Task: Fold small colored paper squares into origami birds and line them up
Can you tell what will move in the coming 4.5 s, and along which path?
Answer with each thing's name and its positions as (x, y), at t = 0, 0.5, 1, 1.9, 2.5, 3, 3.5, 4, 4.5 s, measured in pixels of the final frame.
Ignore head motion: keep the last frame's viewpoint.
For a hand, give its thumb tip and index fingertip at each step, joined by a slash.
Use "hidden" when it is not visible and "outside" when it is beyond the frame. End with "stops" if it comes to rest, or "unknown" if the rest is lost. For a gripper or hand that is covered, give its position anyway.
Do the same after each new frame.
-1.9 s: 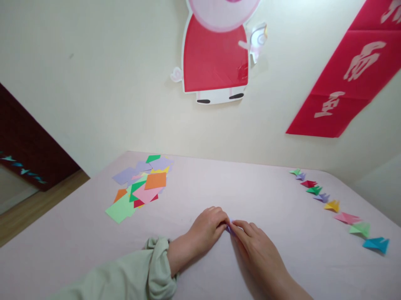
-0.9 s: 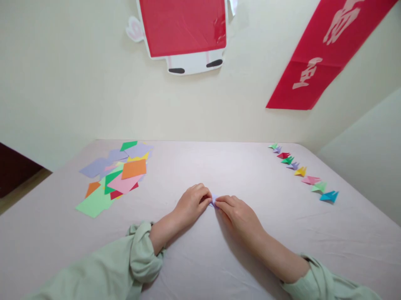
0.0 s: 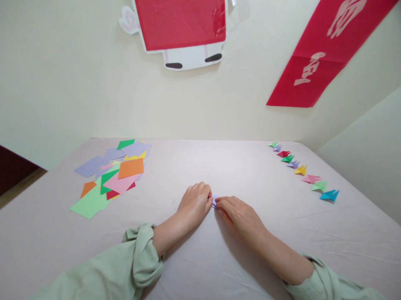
left hand: (210, 198)/(209, 199) (209, 198)/(209, 199) (203, 199)/(208, 201) (206, 212)/(214, 203) (205, 212)/(214, 203) (203, 213)/(214, 203) (206, 212)/(213, 203) (206, 211)/(216, 203) (205, 198)/(215, 201)

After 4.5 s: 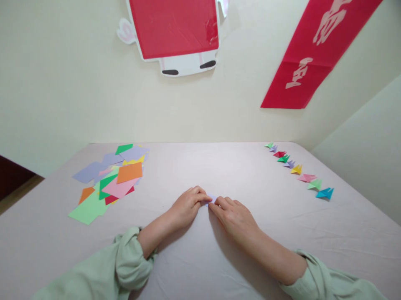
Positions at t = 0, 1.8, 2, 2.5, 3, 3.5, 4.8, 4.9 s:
left hand: (204, 200)/(214, 203) (217, 218)/(216, 203) (215, 213)/(215, 202) (209, 206)/(214, 199) (205, 202)/(206, 198) (208, 202)/(206, 198) (205, 205)/(213, 197) (205, 205)/(212, 197)

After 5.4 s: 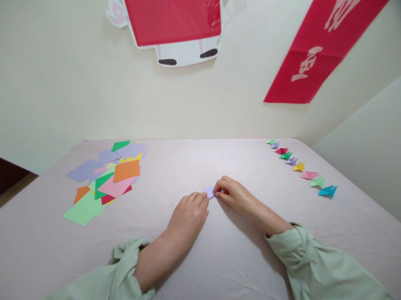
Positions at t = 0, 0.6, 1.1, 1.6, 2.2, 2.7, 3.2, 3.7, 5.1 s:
left hand: (205, 211)/(210, 202) (208, 213)/(213, 201) (208, 215)/(214, 202) (208, 215)/(212, 202) (207, 215)/(212, 201) (208, 216)/(211, 204) (211, 216)/(213, 199) (208, 222)/(213, 202) (210, 219)/(212, 201)
right hand: (219, 193)/(215, 195) (217, 192)/(216, 193) (221, 194)/(217, 194) (217, 191)/(216, 192) (217, 190)/(216, 192) (217, 190)/(216, 192) (216, 190)/(216, 191) (216, 190)/(216, 191) (231, 198)/(221, 189)

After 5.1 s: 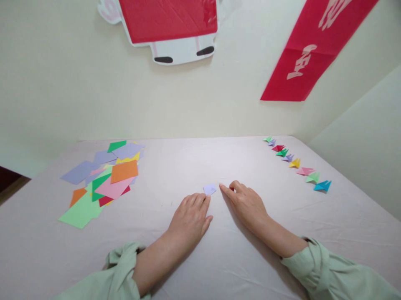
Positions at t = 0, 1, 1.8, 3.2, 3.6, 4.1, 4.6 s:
left hand: (209, 217)/(212, 199) (196, 195)/(205, 191) (197, 196)/(203, 195) (202, 192)/(202, 194) (200, 190)/(201, 192) (197, 209)/(207, 198) (195, 208)/(207, 198)
right hand: (230, 195)/(220, 187) (219, 203)/(210, 194) (216, 205)/(205, 196) (215, 208)/(204, 204) (213, 210)/(204, 205) (213, 209)/(203, 204) (214, 204)/(203, 201)

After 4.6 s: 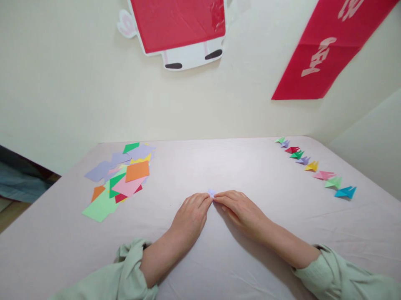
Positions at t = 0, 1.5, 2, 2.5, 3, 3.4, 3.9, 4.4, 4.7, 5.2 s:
left hand: (204, 209)/(215, 199) (205, 209)/(216, 201) (207, 212)/(216, 203) (209, 213)/(217, 203) (209, 213)/(217, 202) (205, 217)/(214, 205) (205, 217)/(214, 207) (199, 207)/(211, 198) (198, 206)/(212, 197) (201, 209)/(213, 200)
right hand: (223, 206)/(211, 202) (216, 192)/(214, 194) (216, 193)/(214, 195) (216, 193)/(215, 194) (220, 201)/(211, 199) (218, 205)/(211, 200) (218, 207)/(210, 201) (219, 207)/(210, 201) (220, 210)/(212, 207) (224, 212)/(215, 212)

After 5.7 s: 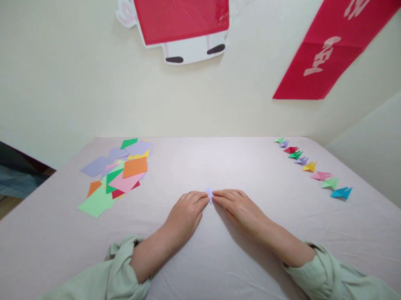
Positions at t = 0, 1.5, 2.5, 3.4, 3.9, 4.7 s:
right hand: (223, 206)/(209, 200) (225, 206)/(210, 201) (226, 200)/(210, 199) (225, 195)/(212, 193) (221, 201)/(207, 196) (215, 202)/(205, 197)

